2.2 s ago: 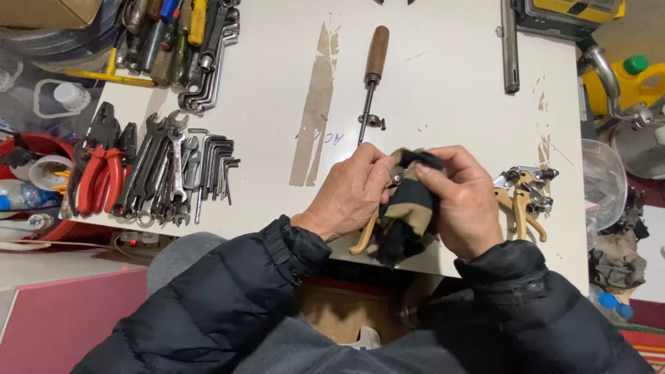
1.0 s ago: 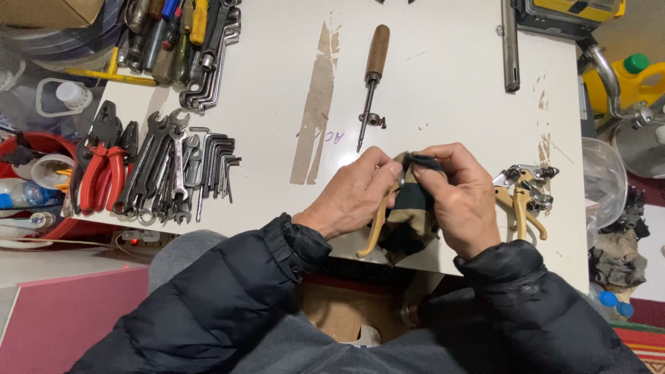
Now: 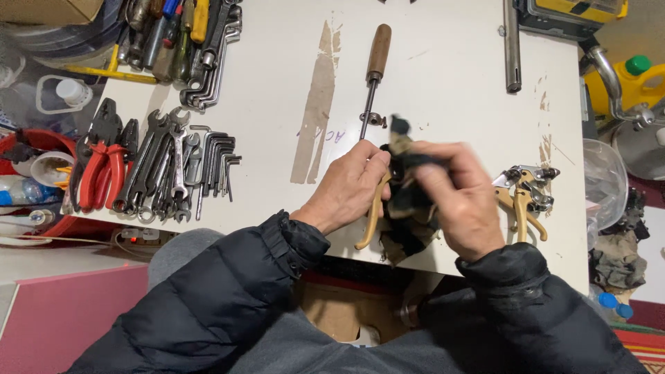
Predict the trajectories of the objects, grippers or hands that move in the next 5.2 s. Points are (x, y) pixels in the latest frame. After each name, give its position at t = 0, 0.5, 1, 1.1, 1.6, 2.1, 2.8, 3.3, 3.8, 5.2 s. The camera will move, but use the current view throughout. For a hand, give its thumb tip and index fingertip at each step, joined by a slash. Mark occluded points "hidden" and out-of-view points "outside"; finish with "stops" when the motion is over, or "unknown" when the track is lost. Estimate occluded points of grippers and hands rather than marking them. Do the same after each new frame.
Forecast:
tan-handled metal brake lever: (377, 199) (381, 212) (384, 210) (382, 205) (379, 194) (377, 184) (376, 184) (377, 183) (383, 188) (376, 190)
black and khaki striped rag: (408, 203) (411, 209) (401, 212) (398, 213) (409, 202) (415, 194) (406, 196) (413, 196) stops
right hand: (419, 164)/(415, 148) (420, 166)/(423, 152) (414, 176)/(401, 170) (410, 180)/(395, 176) (430, 162)/(426, 154) (425, 155)/(427, 142) (411, 167)/(412, 153) (427, 156)/(430, 142) (432, 162)/(434, 147) (451, 152)/(451, 144)

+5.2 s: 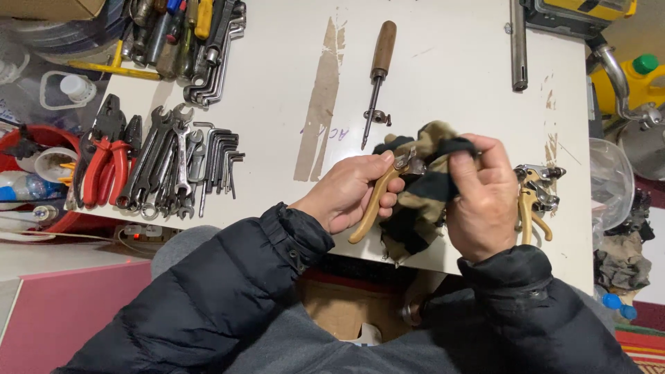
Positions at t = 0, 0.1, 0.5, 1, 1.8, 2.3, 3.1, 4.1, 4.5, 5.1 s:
tan-handled metal brake lever: (380, 188) (379, 190) (380, 193) (380, 194) (383, 189) (399, 183) stops
black and khaki striped rag: (422, 193) (413, 197) (417, 208) (415, 207) (411, 215) (415, 214) (408, 214) stops
right hand: (458, 150)/(458, 142) (432, 164)/(429, 153) (425, 178)/(423, 161) (423, 178)/(424, 156) (417, 189)/(418, 174) (421, 186)/(424, 171) (419, 185)/(423, 175) (420, 185)/(422, 174) (426, 180)/(431, 170) (428, 178)/(430, 168)

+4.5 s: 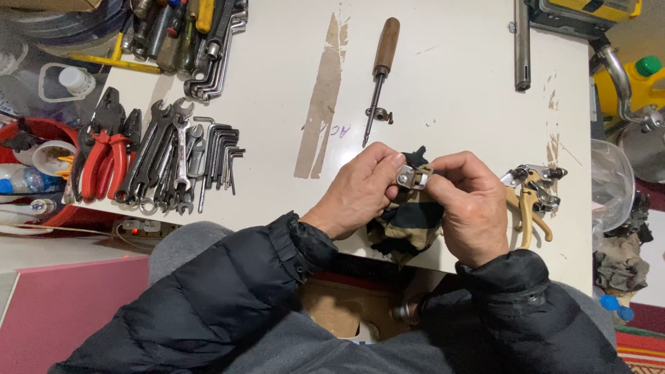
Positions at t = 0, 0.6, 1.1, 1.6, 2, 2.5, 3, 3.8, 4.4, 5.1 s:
tan-handled metal brake lever: (402, 179) (403, 178) (404, 178) (401, 177) (404, 179) (406, 181) (396, 156) (409, 188) (397, 174) (390, 167)
black and khaki striped rag: (408, 213) (409, 214) (409, 213) (406, 214) (409, 213) (412, 212) (422, 196) (418, 216) (409, 212) (429, 197)
left hand: (398, 156)/(403, 171) (399, 154)/(404, 169) (399, 154)/(405, 169) (396, 151)/(404, 164) (401, 155)/(407, 167) (405, 160)/(411, 172) (408, 162)/(405, 147) (424, 194)/(423, 186) (414, 180)/(408, 171) (413, 179)/(407, 163)
right hand: (428, 179)/(433, 168) (430, 176)/(432, 167) (426, 177)/(430, 170) (421, 189)/(424, 178) (431, 180)/(434, 169) (435, 179)/(435, 167) (452, 161)/(462, 151) (432, 188)/(438, 183) (421, 182)/(430, 175) (468, 162)/(487, 130)

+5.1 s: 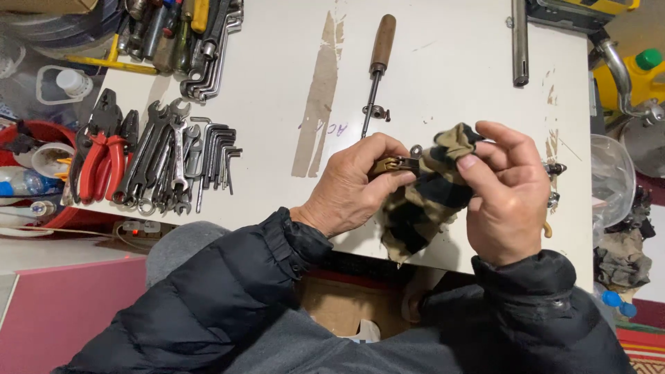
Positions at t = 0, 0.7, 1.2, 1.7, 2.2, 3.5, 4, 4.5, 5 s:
tan-handled metal brake lever: (387, 165) (386, 178) stops
black and khaki striped rag: (426, 195) (410, 204) (411, 207) stops
left hand: (410, 177)/(403, 161) (401, 183)/(394, 185) (391, 186)/(402, 177) (391, 187)/(402, 180) (389, 189)/(398, 183) (394, 186)/(404, 179) (393, 189)/(404, 176) (400, 190)/(402, 174) (402, 193)/(404, 179)
right hand: (464, 159)/(483, 127) (416, 181)/(417, 164) (419, 184)/(416, 174) (420, 185)/(414, 175) (416, 187)/(411, 178) (414, 191)/(418, 185) (413, 190)/(408, 172) (425, 189)/(419, 171) (422, 191)/(416, 173)

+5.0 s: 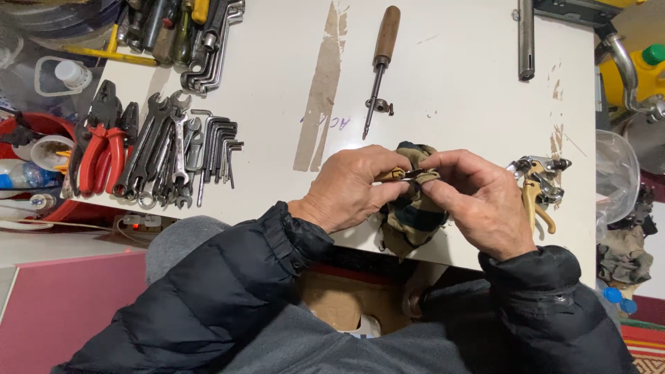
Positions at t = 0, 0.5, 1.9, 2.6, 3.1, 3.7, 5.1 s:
tan-handled metal brake lever: (391, 175) (386, 178) (389, 186) (391, 194) stops
left hand: (406, 187)/(408, 172) (399, 188)/(403, 177) (393, 194)/(384, 184) (392, 200)/(387, 195) (395, 204)/(389, 199) (394, 205)/(387, 198) (388, 206)/(380, 197)
right hand: (426, 185)/(421, 167) (425, 183)/(417, 162) (410, 181)/(410, 174) (417, 189)/(404, 193) (420, 198)/(411, 194) (428, 192)/(420, 189) (407, 191)/(406, 193)

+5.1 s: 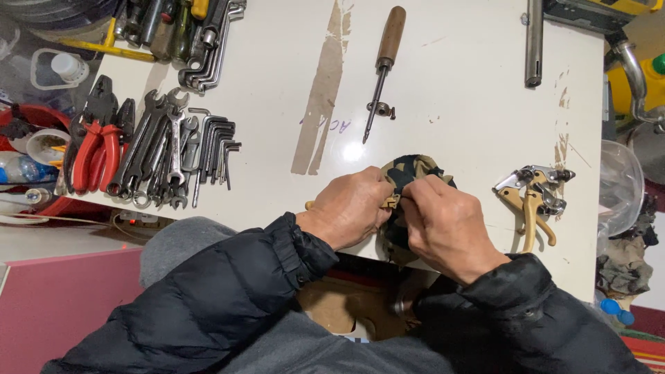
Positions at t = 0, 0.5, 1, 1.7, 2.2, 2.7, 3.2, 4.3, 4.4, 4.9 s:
tan-handled metal brake lever: (389, 203) (388, 204) (384, 192) (388, 202) (390, 197) (386, 192) (384, 190) (382, 188) (382, 190) (385, 194)
black and khaki striped rag: (401, 210) (401, 215) (401, 213) (398, 217) (406, 216) (412, 217) (419, 211) (407, 215) (401, 216) (401, 221)
left hand: (386, 212)/(378, 202) (389, 213)/(382, 205) (386, 203)/(383, 195) (381, 209)/(382, 201) (383, 205)/(384, 197) (395, 197)/(410, 181) (393, 196)/(398, 189) (381, 198)/(386, 181) (382, 198)/(387, 183) (388, 203)/(391, 190)
right hand: (406, 198)/(405, 200) (409, 200)/(404, 201) (409, 196)/(403, 193) (404, 200)/(400, 203) (421, 198)/(417, 193) (421, 190)/(414, 184) (447, 179)/(445, 172) (422, 183)/(421, 178) (410, 188)/(405, 184) (397, 195)/(396, 190)

